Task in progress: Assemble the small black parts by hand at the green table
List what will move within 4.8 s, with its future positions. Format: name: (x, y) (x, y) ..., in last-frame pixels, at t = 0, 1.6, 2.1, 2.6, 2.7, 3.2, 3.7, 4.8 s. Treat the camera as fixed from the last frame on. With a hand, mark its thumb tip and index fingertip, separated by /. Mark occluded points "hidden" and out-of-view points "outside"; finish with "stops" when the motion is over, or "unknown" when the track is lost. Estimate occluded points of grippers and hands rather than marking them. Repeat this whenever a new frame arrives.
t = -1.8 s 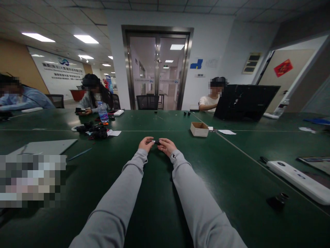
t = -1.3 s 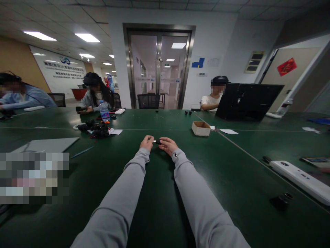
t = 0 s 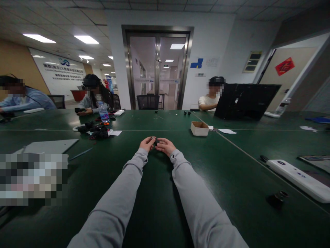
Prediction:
small black knob with metal collar: (156, 143) hidden hidden hidden (27, 215) stops
small black knob with metal collar: (278, 198) (277, 200) (212, 173) (167, 149) (162, 147) (155, 143) (156, 143) (157, 142)
right hand: (156, 145)/(158, 140) (275, 199)/(268, 188) (212, 176)/(208, 168) (164, 151)/(166, 148) (158, 150)/(160, 146) (155, 144)/(156, 142) (158, 143)/(159, 139) (159, 139)/(161, 140)

